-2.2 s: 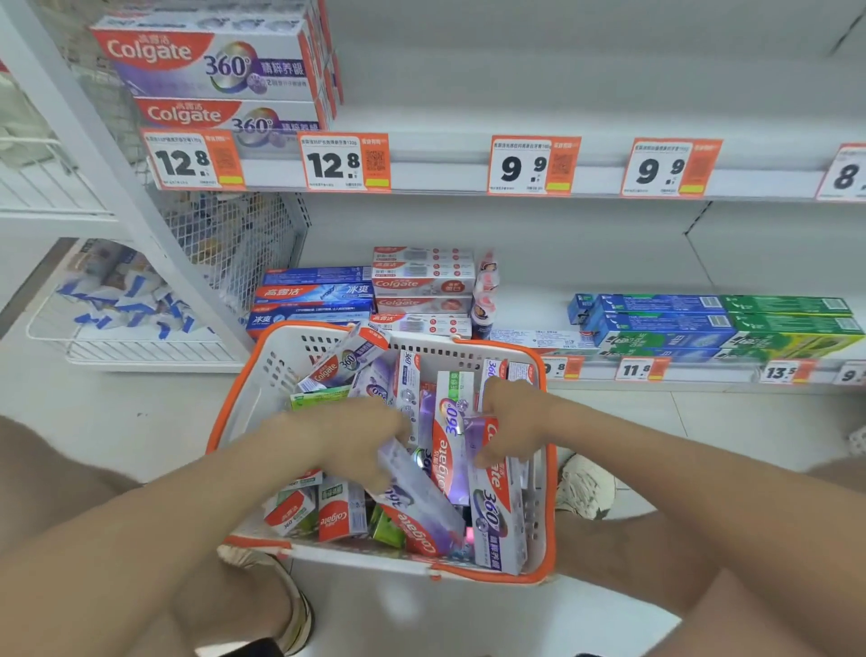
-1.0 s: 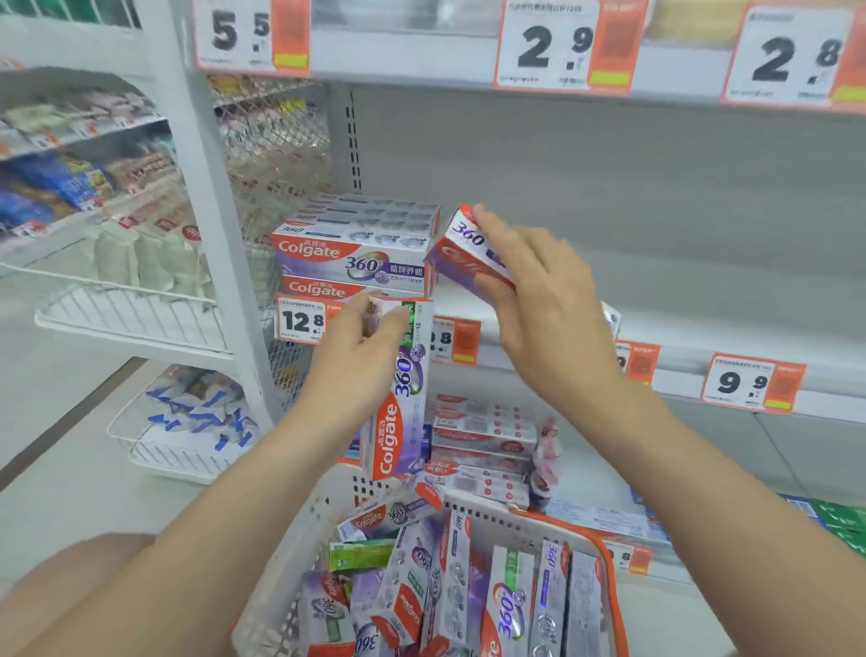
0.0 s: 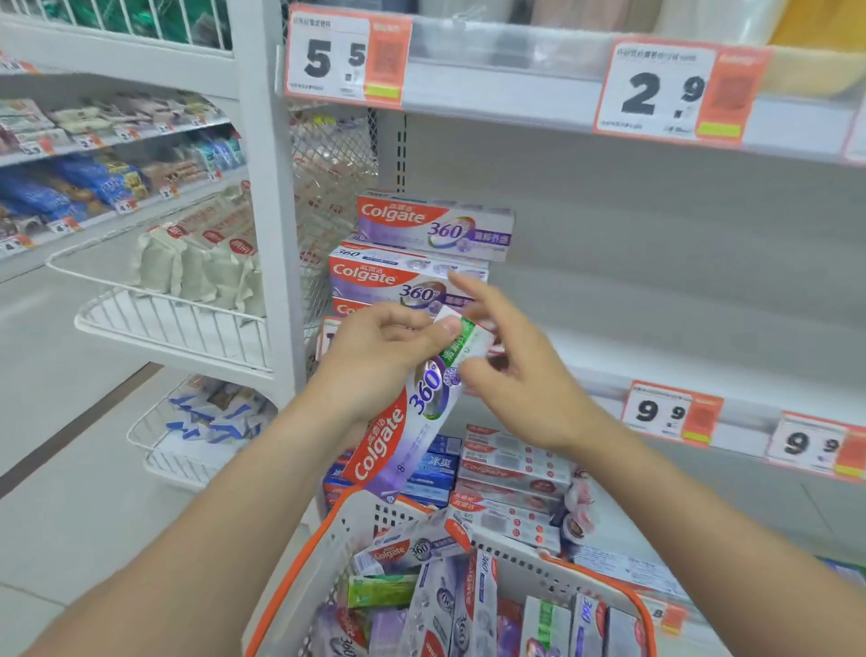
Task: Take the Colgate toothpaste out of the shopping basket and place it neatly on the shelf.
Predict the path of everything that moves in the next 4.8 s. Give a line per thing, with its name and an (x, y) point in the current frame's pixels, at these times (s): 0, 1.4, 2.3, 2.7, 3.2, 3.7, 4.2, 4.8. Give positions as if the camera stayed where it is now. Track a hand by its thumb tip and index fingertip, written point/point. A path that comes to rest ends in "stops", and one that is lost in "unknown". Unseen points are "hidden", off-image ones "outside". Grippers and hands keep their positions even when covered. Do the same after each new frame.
Colgate 360 box with purple label: (434, 226) (434, 226) (423, 195) (418, 209) stops
Colgate 360 box with green label: (417, 402) (536, 350) (542, 347) stops
Colgate 360 box with green label: (545, 631) (545, 631) (545, 631) (545, 631) (545, 631) (545, 631) outside outside
Colgate 360 box with green label: (587, 627) (587, 627) (587, 627) (587, 627) (587, 627) (587, 627) (587, 627) outside
Colgate 360 box with purple label: (624, 634) (624, 634) (624, 634) (624, 634) (624, 634) (624, 634) (624, 634) outside
left hand: (459, 325)/(439, 328) (427, 333)/(388, 286) (390, 312)/(394, 262) (398, 313)/(394, 262) (448, 404)/(439, 409) (475, 651)/(458, 633) outside outside/(513, 591)
right hand: (462, 364)/(441, 282) (586, 351)/(559, 330) (470, 188)/(463, 167) (466, 197)/(452, 186) (479, 394)/(460, 392) (625, 624)/(607, 628) outside/(564, 599) outside/(565, 615)

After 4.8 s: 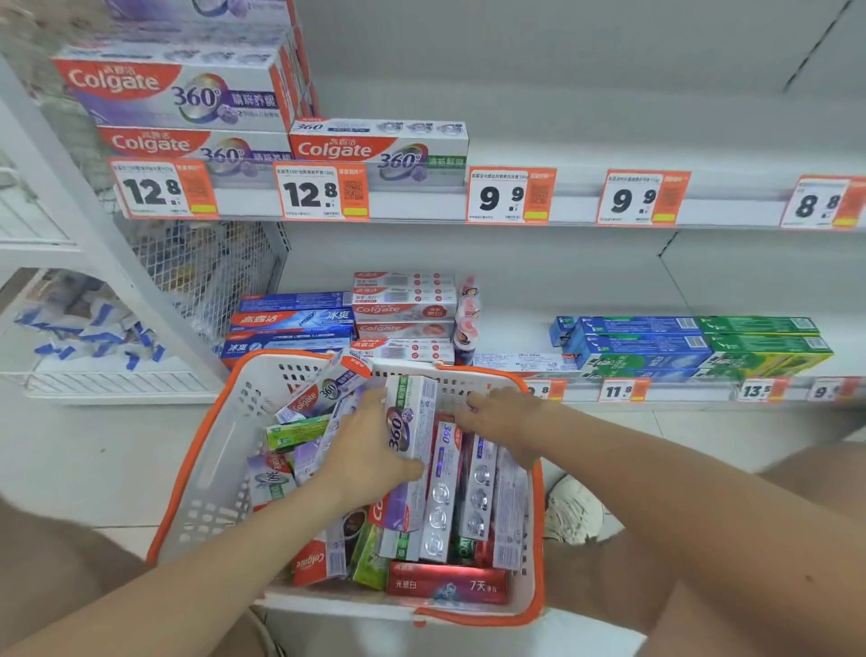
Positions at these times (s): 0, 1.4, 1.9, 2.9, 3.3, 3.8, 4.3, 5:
Colgate 360 box with green label: (405, 454) (371, 411) (304, 353) (280, 328) (290, 406) (240, 400) (224, 424) (186, 413)
Colgate 360 box with green label: (479, 485) (456, 453) (333, 372) (300, 387) (361, 394) (305, 353) (279, 383) (240, 350)
Colgate 360 box with purple label: (510, 508) (492, 490) (396, 425) (372, 390) (407, 337) (430, 325) (425, 339) (338, 284)
left hand: (426, 465)/(399, 393) (404, 415)/(376, 366) (329, 331)/(352, 293) (292, 255)/(308, 298) (361, 344)/(351, 291) (335, 307)/(294, 244) (331, 332)/(294, 267) (285, 290)/(229, 217)
right hand: (529, 456)/(457, 404) (477, 400)/(473, 384) (388, 298)/(383, 266) (345, 302)/(361, 258) (337, 283)/(349, 269) (402, 184)/(439, 239) (439, 239)/(446, 258) (366, 304)/(360, 301)

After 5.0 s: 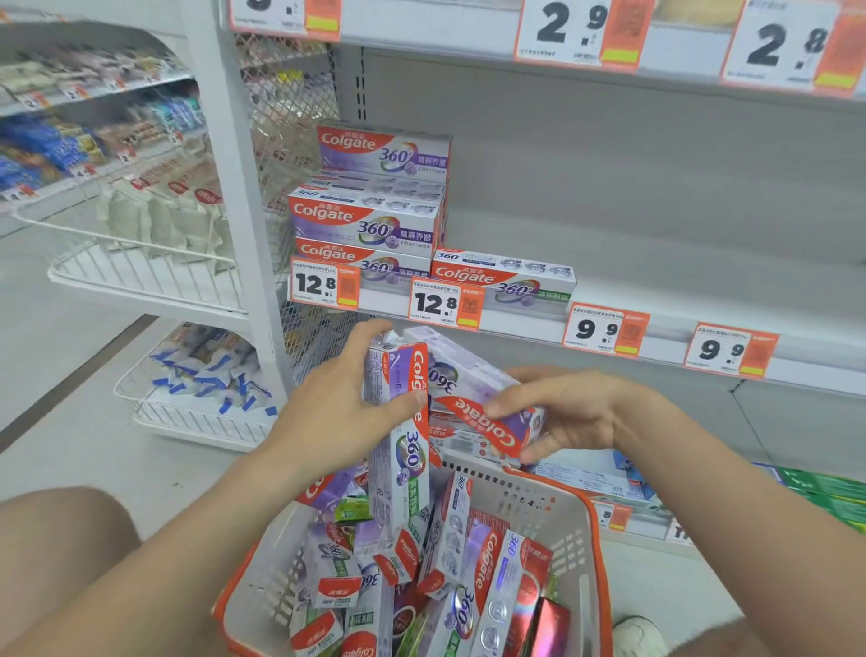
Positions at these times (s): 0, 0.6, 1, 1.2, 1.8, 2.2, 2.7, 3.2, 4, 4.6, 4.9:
Colgate 360 box with green label: (332, 481) (296, 428) (285, 412) (283, 415) (309, 385) (343, 385) (400, 362) (430, 370) (533, 222) (498, 222) (496, 233)
Colgate 360 box with green label: (401, 440) (362, 386) (343, 413) (348, 402) (376, 369) (409, 362) (503, 308) (506, 360) (514, 261) (497, 241) (504, 250)
Colgate 360 box with purple label: (470, 393) (463, 302) (435, 166) (392, 117) (377, 164) stops
left hand: (425, 390)/(391, 324) (387, 335)/(352, 263) (387, 373)/(381, 308) (388, 364)/(382, 301) (399, 317)/(382, 260) (412, 296)/(382, 261) (412, 377)/(411, 333) (414, 370)/(448, 350) (462, 253)/(458, 255) (450, 307)/(446, 299) (442, 295)/(441, 294)
right hand: (487, 413)/(472, 405) (452, 254)/(444, 255) (465, 143)/(507, 120) (410, 108)/(470, 99) (429, 171)/(425, 145) (398, 355)/(417, 299) (500, 304)/(502, 276) (518, 347)/(503, 323) (525, 289)/(545, 226) (490, 248)/(499, 216) (506, 213)/(511, 234)

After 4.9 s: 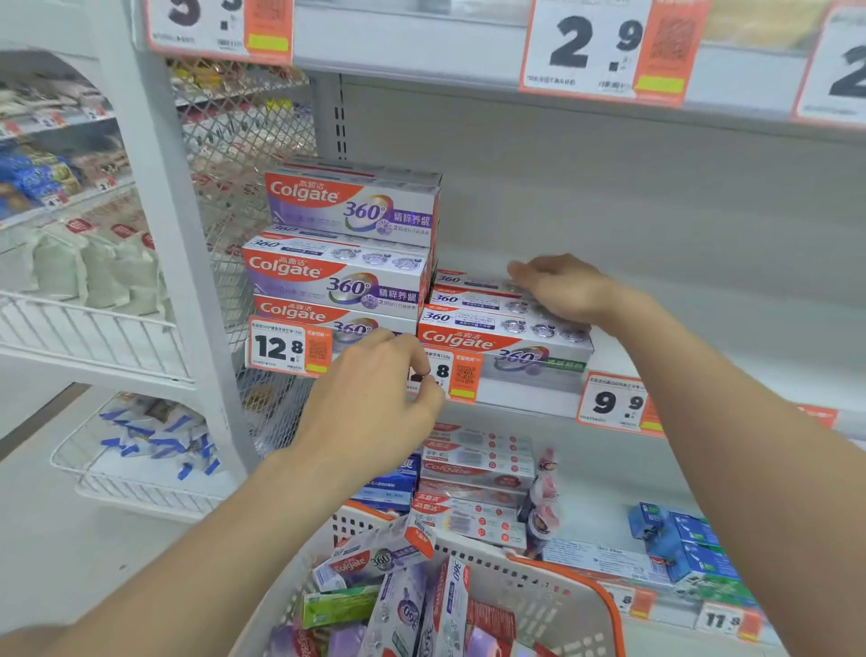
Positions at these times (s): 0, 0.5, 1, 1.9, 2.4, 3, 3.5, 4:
Colgate 360 box with purple label: (448, 607) (448, 607) (448, 607) (448, 607) (455, 618) (484, 569) (483, 495) (490, 553)
Colgate 360 box with green label: (399, 610) (399, 610) (399, 610) (399, 610) (396, 617) (377, 545) (434, 564) (447, 603)
left hand: (430, 371)/(429, 367) (416, 362)/(395, 341) (444, 415)/(438, 403) outside outside/(387, 644) (342, 532)/(341, 504) (407, 515)/(418, 484) (400, 522)/(418, 505)
right hand: (505, 262)/(511, 284) (562, 289)/(560, 292) (569, 318)/(566, 305) outside outside (535, 514)/(540, 492) (445, 541)/(501, 507) (481, 592)/(456, 479)

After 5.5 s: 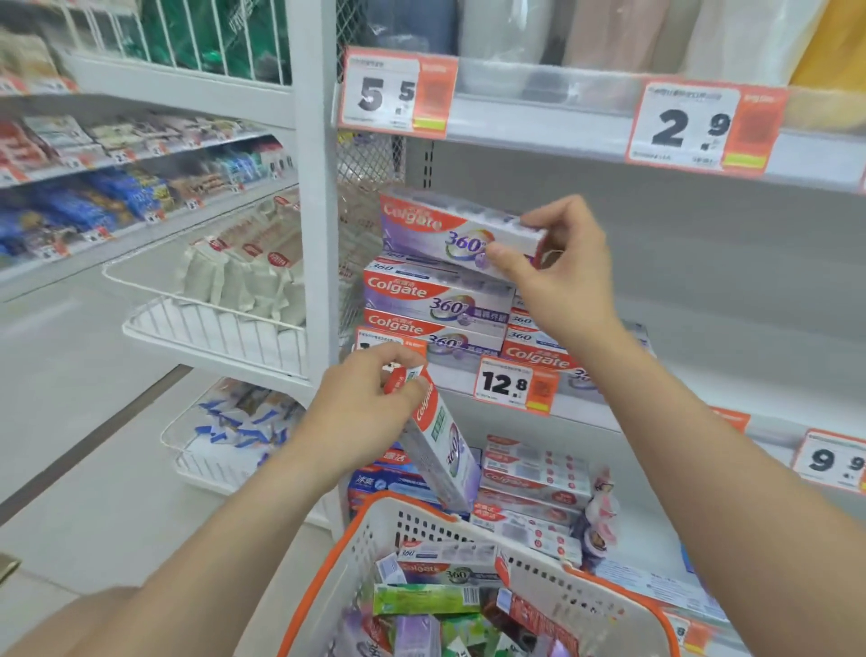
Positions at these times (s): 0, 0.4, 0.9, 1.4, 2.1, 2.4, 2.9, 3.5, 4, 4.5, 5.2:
Colgate 360 box with purple label: (460, 236) (458, 252) (458, 252) (458, 252) (458, 252) (458, 252) (458, 252) (458, 252) (458, 252) (460, 254) (447, 246)
Colgate 360 box with green label: (436, 436) (459, 424) (565, 390) (603, 386) (570, 395) (588, 376) (610, 480) (651, 298) (580, 302) (596, 308) (596, 308)
left hand: (423, 374)/(428, 362) (425, 359)/(433, 350) (482, 351)/(502, 333) (519, 344)/(526, 312) (508, 332)/(500, 362) (518, 353)/(520, 358) (613, 464)/(599, 429) (540, 382)/(534, 347) (535, 401)/(535, 335) (460, 286)/(443, 245) (383, 260)/(384, 227)
right hand: (490, 246)/(526, 231) (516, 290)/(507, 280) (618, 387)/(586, 380) (633, 406)/(631, 382) (634, 386)/(625, 389) (644, 383)/(641, 384) (587, 423)/(614, 369) (665, 323)/(680, 289) (604, 303)/(599, 278) (549, 274)/(560, 230) (525, 265)/(510, 250)

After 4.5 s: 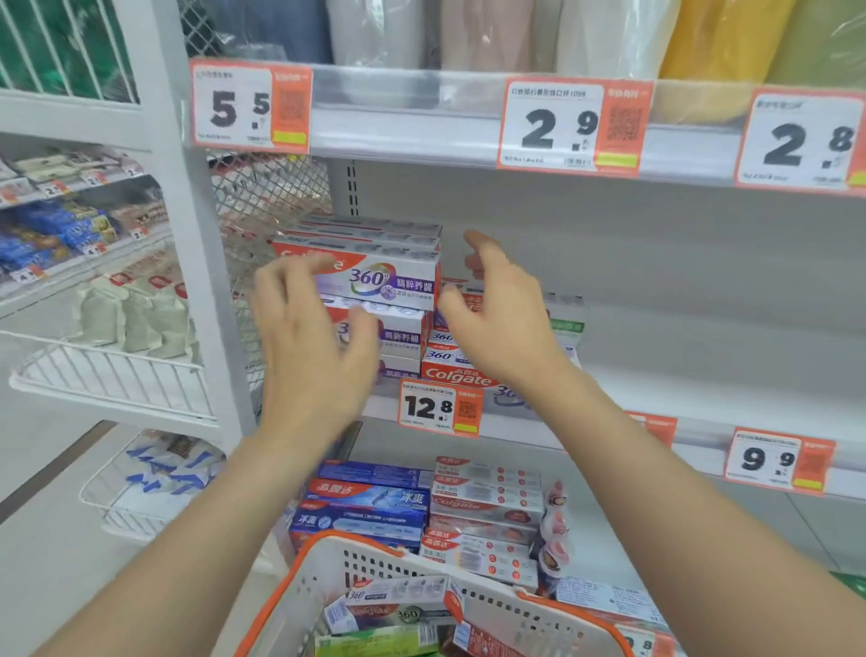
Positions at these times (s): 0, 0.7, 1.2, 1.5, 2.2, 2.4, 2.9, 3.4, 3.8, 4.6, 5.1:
Colgate 360 box with green label: outside outside outside outside outside outside outside (417, 579) (414, 489) stops
Colgate 360 box with green label: outside outside outside outside outside outside outside (488, 585) (554, 383) (461, 480) (473, 501)
left hand: (348, 311)/(329, 267) (283, 286)/(283, 250) (352, 413)/(377, 389) outside outside outside outside/(463, 653) (440, 564)/(446, 563) (402, 480)/(402, 495) (403, 491)/(429, 496) (444, 464)/(431, 461)
right hand: (451, 289)/(463, 241) (433, 281)/(417, 266) (412, 407)/(391, 411) (465, 616)/(472, 637) outside outside outside (507, 520)/(508, 444) (590, 349)/(624, 332) (477, 556)/(440, 538) (469, 571)/(485, 520)

